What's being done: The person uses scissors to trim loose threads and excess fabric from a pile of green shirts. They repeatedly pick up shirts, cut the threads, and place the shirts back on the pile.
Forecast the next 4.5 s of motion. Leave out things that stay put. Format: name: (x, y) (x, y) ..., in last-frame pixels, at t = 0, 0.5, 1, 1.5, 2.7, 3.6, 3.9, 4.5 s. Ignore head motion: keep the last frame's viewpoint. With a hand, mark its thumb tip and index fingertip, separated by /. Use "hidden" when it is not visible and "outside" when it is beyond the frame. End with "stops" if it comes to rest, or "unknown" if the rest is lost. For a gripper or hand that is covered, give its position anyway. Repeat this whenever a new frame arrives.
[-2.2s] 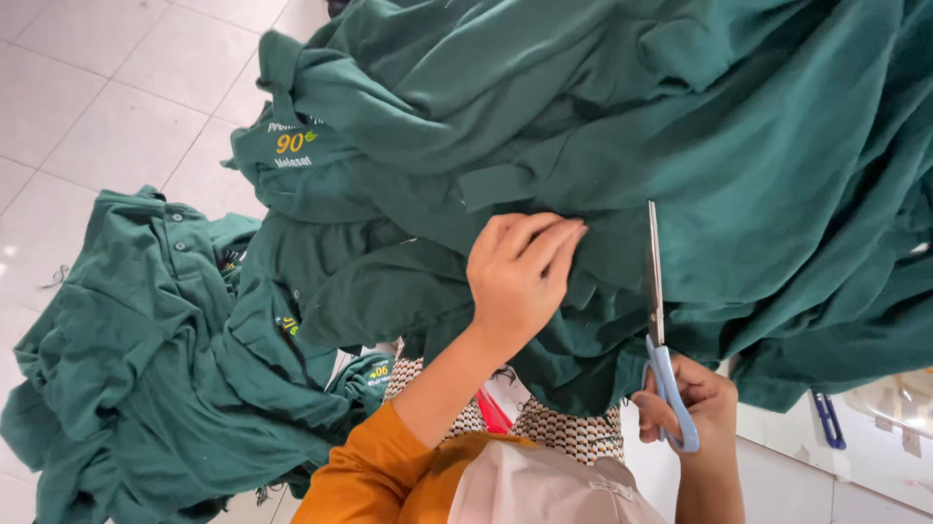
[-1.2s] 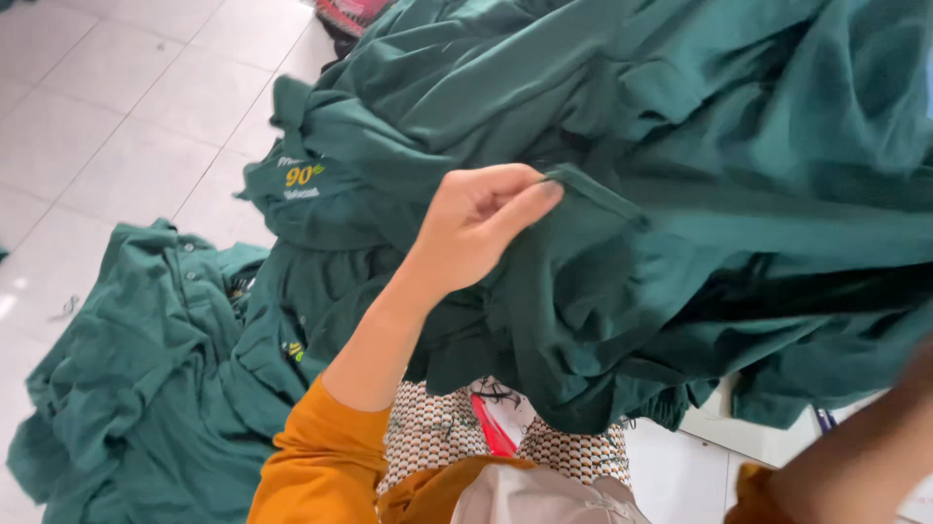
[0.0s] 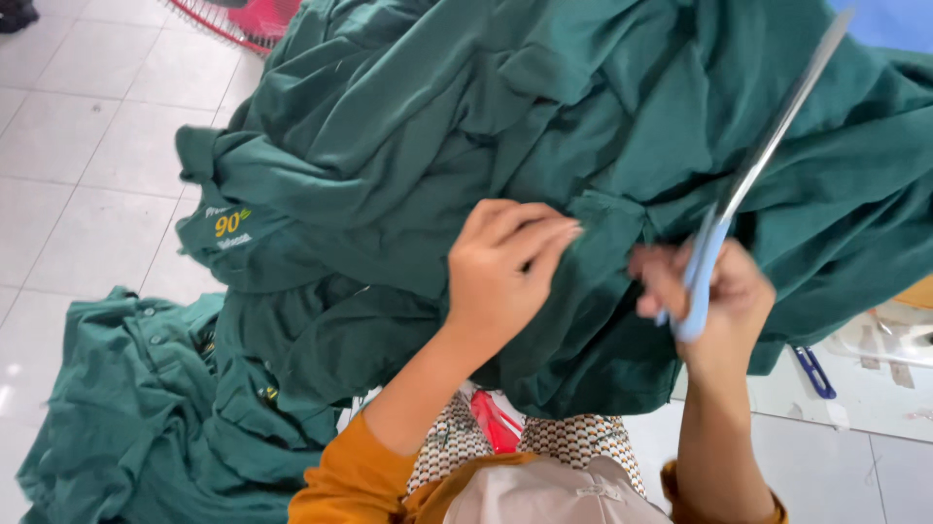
scissors with light blue handles: (733, 196) (644, 345) (641, 348) (620, 335) (633, 320) (625, 311) (628, 314) (613, 315)
green polo shirt: (692, 218) (692, 218) (692, 218) (752, 218) (749, 210) stops
left hand: (569, 223)/(574, 224) (548, 226)/(567, 232) (570, 199)/(594, 203) (582, 202)/(595, 213) (554, 200)/(562, 207) (580, 195)/(590, 195) (578, 189)/(585, 190) (574, 188)/(582, 200)
right hand: (645, 269)/(677, 265) (659, 442)/(640, 426) (653, 441)/(640, 427) (639, 431)/(622, 415) (630, 408)/(636, 409) (636, 397)/(626, 394) (647, 401)/(634, 397) (634, 399)/(625, 397)

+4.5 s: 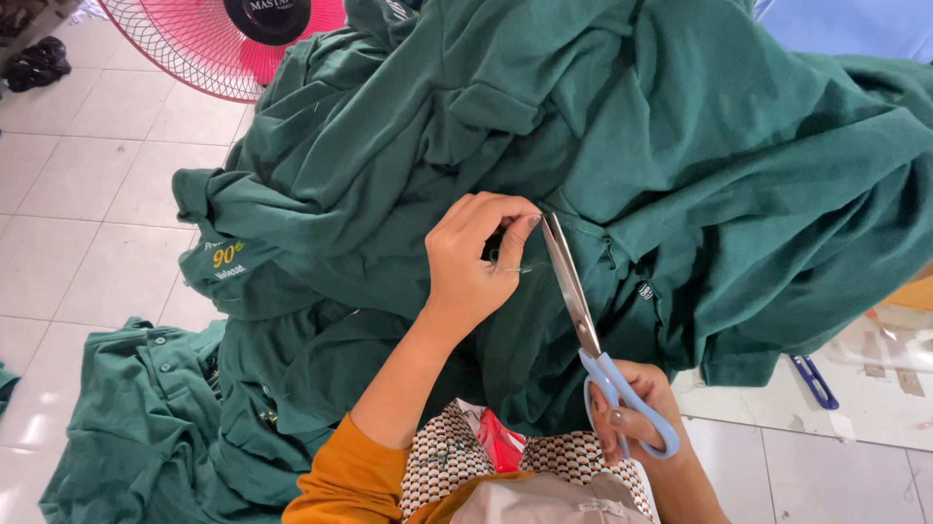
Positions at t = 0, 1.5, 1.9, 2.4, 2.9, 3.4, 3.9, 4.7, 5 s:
scissors with light blue handles: (585, 329) (587, 320) (579, 329) (573, 318) (564, 313) (561, 315) (654, 306) (824, 347) (874, 360)
green polo shirt: (697, 218) (692, 213) (686, 217) (681, 217) (683, 219) (684, 225) (682, 237) (682, 237) (715, 269)
left hand: (526, 210)/(536, 221) (507, 211)/(520, 219) (499, 218)/(511, 225) (502, 217)/(511, 225) (502, 217)/(510, 227) (502, 217)/(509, 229) (407, 288)/(415, 317) (454, 413)/(469, 409) (502, 377)/(468, 391)
right hand: (604, 414)/(600, 411) (586, 401)/(606, 402) (588, 414)/(597, 409) (573, 404)/(589, 401) (548, 389)/(581, 393) (544, 393)/(580, 394) (620, 391)/(632, 393) (737, 367)/(746, 388) (755, 370)/(782, 389)

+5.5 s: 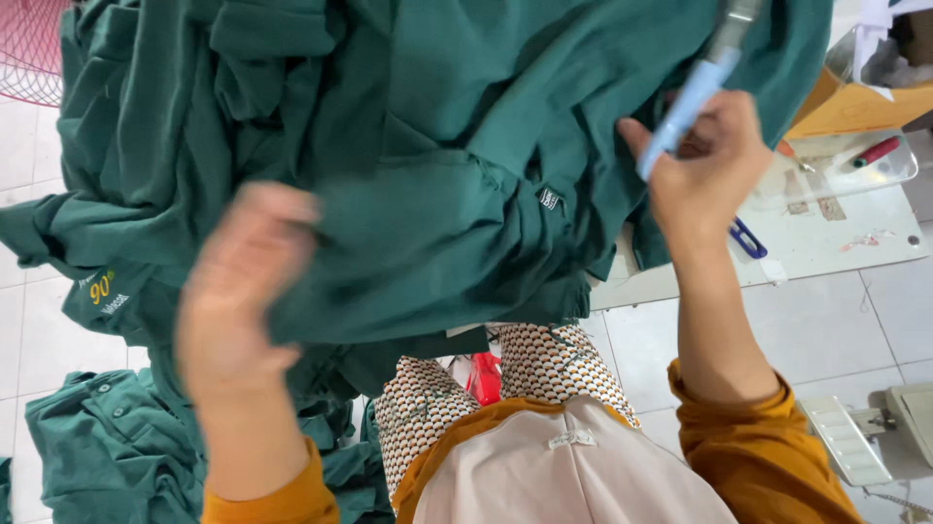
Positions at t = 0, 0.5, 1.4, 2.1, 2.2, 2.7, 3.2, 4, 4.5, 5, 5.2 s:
scissors with light blue handles: (729, 36) outside (752, 167) (671, 181) (669, 182) (660, 188) (581, 204) (591, 298) (550, 342) stops
green polo shirt: (539, 153) (415, 71) (445, 98) (471, 132) (469, 135) (464, 140) (463, 140) (450, 129) (454, 123) (460, 122) (463, 120)
right hand: (622, 124)/(692, 110) outside (640, 185)/(666, 192) (560, 249)/(592, 250) (565, 254)/(595, 256) (555, 278)/(587, 273) (529, 292)/(560, 274) (596, 413)/(598, 382) (596, 438)/(593, 409) (597, 438)/(582, 412) (585, 434)/(585, 410)

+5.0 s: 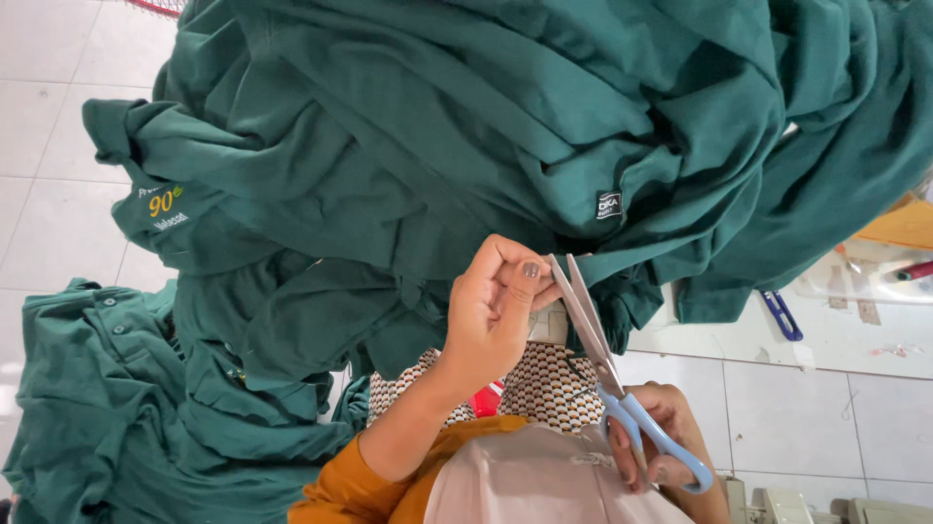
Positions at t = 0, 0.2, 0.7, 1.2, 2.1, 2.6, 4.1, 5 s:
scissors with light blue handles: (602, 364) (599, 363) (802, 265) (831, 235) (646, 258) (631, 278) (546, 376) (528, 385)
green polo shirt: (576, 134) (578, 133) (568, 143) (572, 147) (569, 158) (561, 157) (545, 147) (548, 138)
left hand: (533, 267)/(544, 275) (529, 267)/(538, 274) (534, 357)/(533, 357) (480, 288)/(479, 257) (500, 302)/(500, 315) (469, 315)/(477, 315) (448, 309)/(454, 308) (449, 318)/(452, 314)
right hand: (649, 470)/(622, 442) (631, 464)/(622, 441) (666, 296)/(703, 294) (699, 265)/(740, 271) (565, 337)/(596, 319) (541, 330)/(567, 324) (557, 450)/(576, 436) (549, 461)/(566, 439)

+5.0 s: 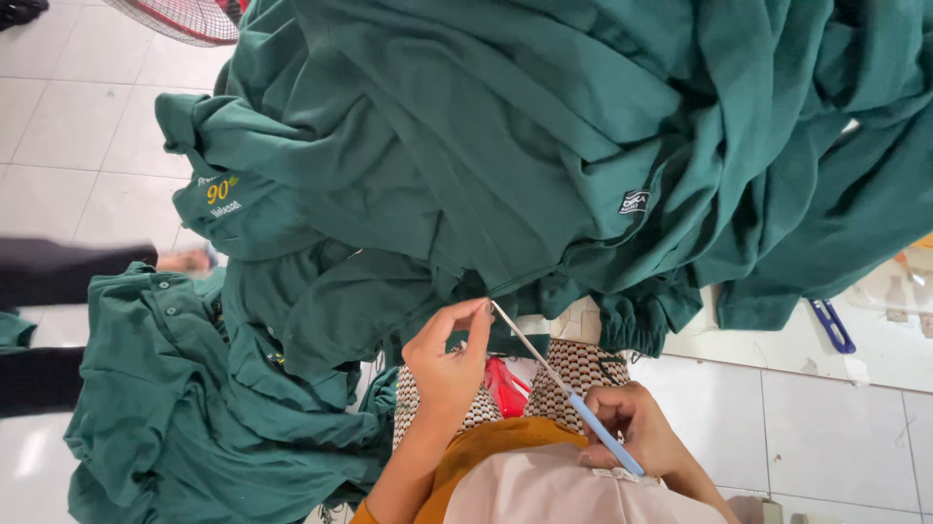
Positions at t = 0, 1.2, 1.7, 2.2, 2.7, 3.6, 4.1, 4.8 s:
scissors with light blue handles: (558, 381) (610, 372) (667, 383) outside (912, 314) (872, 274) outside outside
green polo shirt: (590, 131) (593, 122) (593, 122) (601, 108) (572, 104) (595, 134) (621, 138) (710, 80)
left hand: (483, 307)/(486, 304) (502, 292)/(487, 284) (537, 301)/(541, 311) (560, 293)/(556, 268) (555, 293)/(558, 304) (639, 387)/(641, 368) (473, 31)/outside outside
right hand: (577, 457)/(595, 438) (616, 453)/(625, 432) (671, 458)/(691, 436) (902, 442)/outside (892, 374)/outside (732, 321)/(779, 281) (864, 243)/(911, 238) outside

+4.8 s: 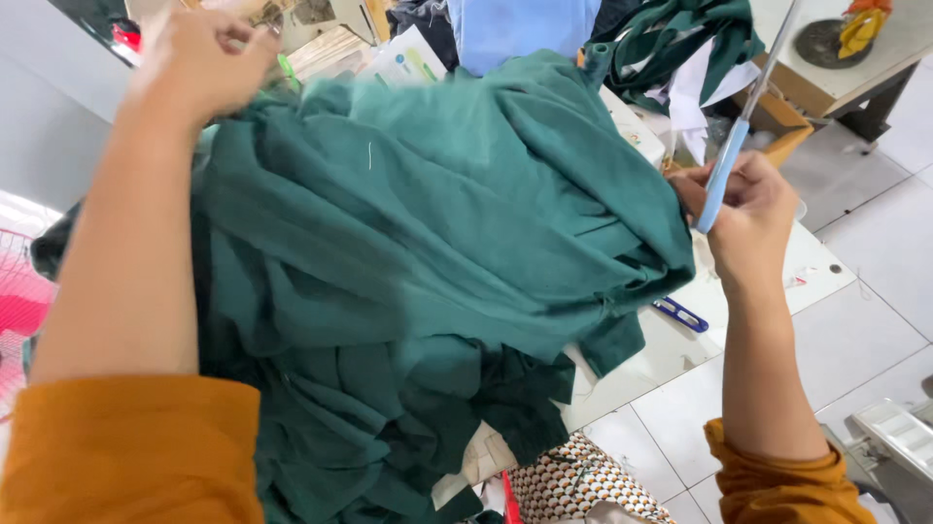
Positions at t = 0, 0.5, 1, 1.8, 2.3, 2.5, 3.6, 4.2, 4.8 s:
scissors with light blue handles: (749, 106) (698, 284) (598, 307) (636, 382) (633, 401) (628, 401) (631, 401) (726, 393) (579, 254)
green polo shirt: (437, 226) (419, 228) (372, 231) (415, 291) (420, 276) (445, 248) (449, 248) (427, 280) (419, 289)
left hand: (264, 29)/(246, 58) (154, 88)/(147, 106) unknown
right hand: (681, 182)/(708, 175) (617, 338)/(652, 327) (500, 368)/(533, 356) (578, 468)/(594, 443) (573, 469)/(593, 456) (571, 470)/(590, 457) (585, 462)/(604, 451) (604, 419)/(625, 410) (479, 323)/(522, 309)

